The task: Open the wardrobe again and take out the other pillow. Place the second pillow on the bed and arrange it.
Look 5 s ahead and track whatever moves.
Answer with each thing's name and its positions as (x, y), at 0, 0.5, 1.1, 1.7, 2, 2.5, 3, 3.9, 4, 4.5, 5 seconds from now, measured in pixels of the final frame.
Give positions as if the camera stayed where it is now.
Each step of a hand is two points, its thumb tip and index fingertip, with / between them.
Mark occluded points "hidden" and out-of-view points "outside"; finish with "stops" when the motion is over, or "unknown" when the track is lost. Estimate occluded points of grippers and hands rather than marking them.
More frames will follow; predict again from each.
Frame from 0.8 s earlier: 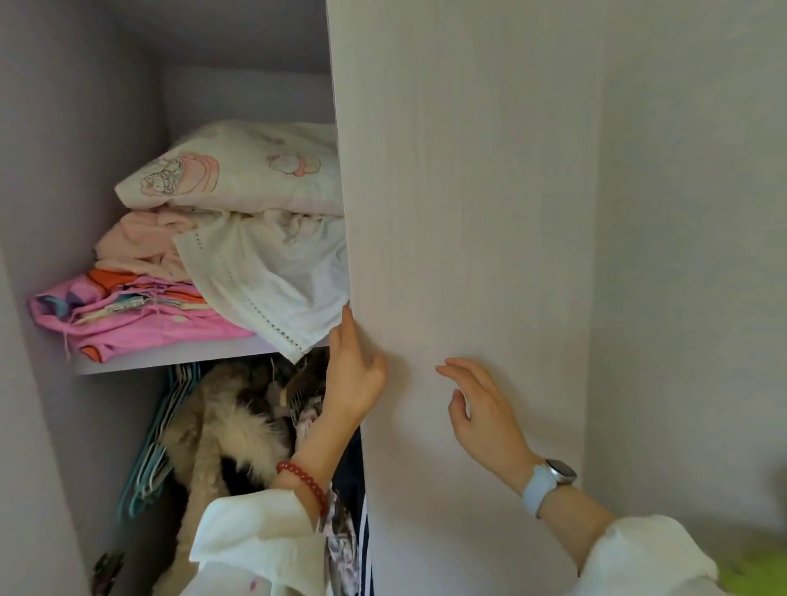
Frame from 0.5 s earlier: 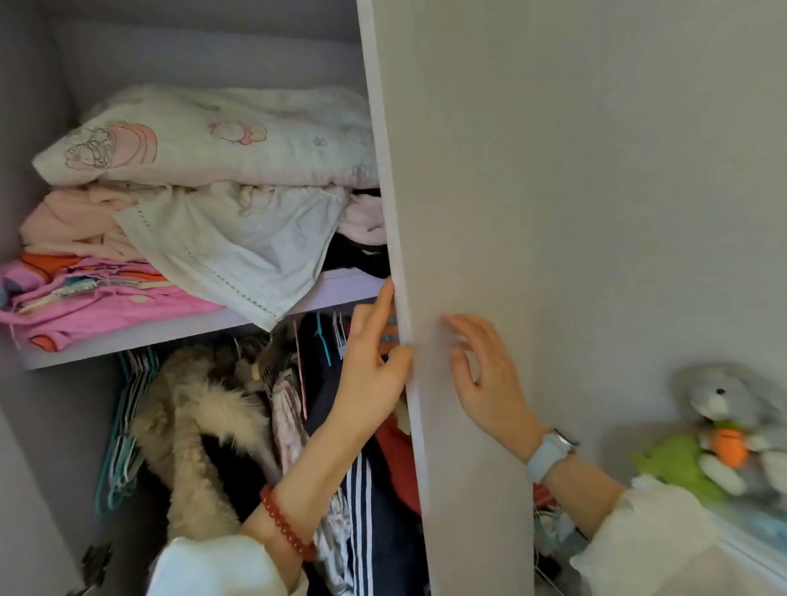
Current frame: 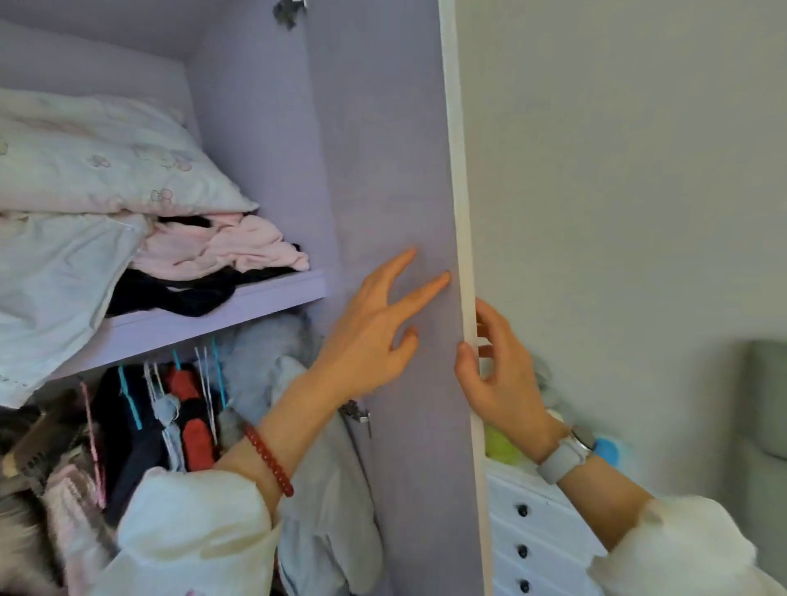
pale lavender wardrobe door: (403, 295) (421, 238) outside outside outside outside outside outside outside hidden hidden
white and pink cartoon-print pillow: (92, 160) (92, 160) (92, 160) outside outside outside (161, 56) outside outside outside outside
left hand: (412, 325)/(438, 264) (505, 295)/(504, 235) (254, 241)/(257, 212) outside outside outside outside/(65, 10) outside outside outside outside
right hand: (458, 341)/(461, 291) (514, 296)/(514, 287) (348, 256)/(332, 226) (84, 201)/(73, 149) (95, 168)/(72, 138) (121, 8)/outside (362, 69)/(348, 66) outside outside outside outside

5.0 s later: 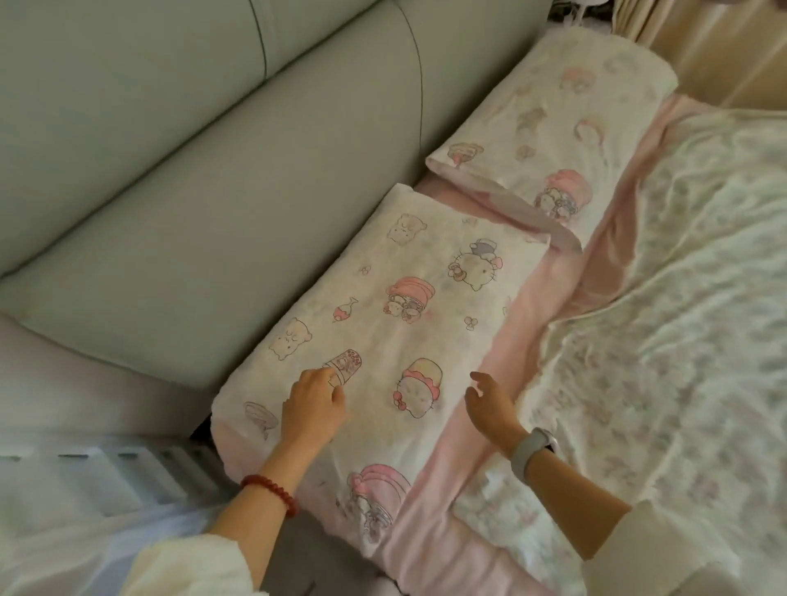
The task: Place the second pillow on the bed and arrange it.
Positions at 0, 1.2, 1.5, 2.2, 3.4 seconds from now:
white and pink cartoon-print pillow: (381, 350) (416, 291) (417, 298) (423, 319) (435, 319)
left hand: (337, 382)/(333, 368) (384, 253)/(368, 220) (374, 265)/(357, 243) (360, 324)/(348, 298) (405, 265)/(390, 242)
right hand: (471, 388)/(471, 371) (465, 300)/(513, 290) (462, 318)/(515, 316) (466, 388)/(501, 393) (506, 311)/(541, 303)

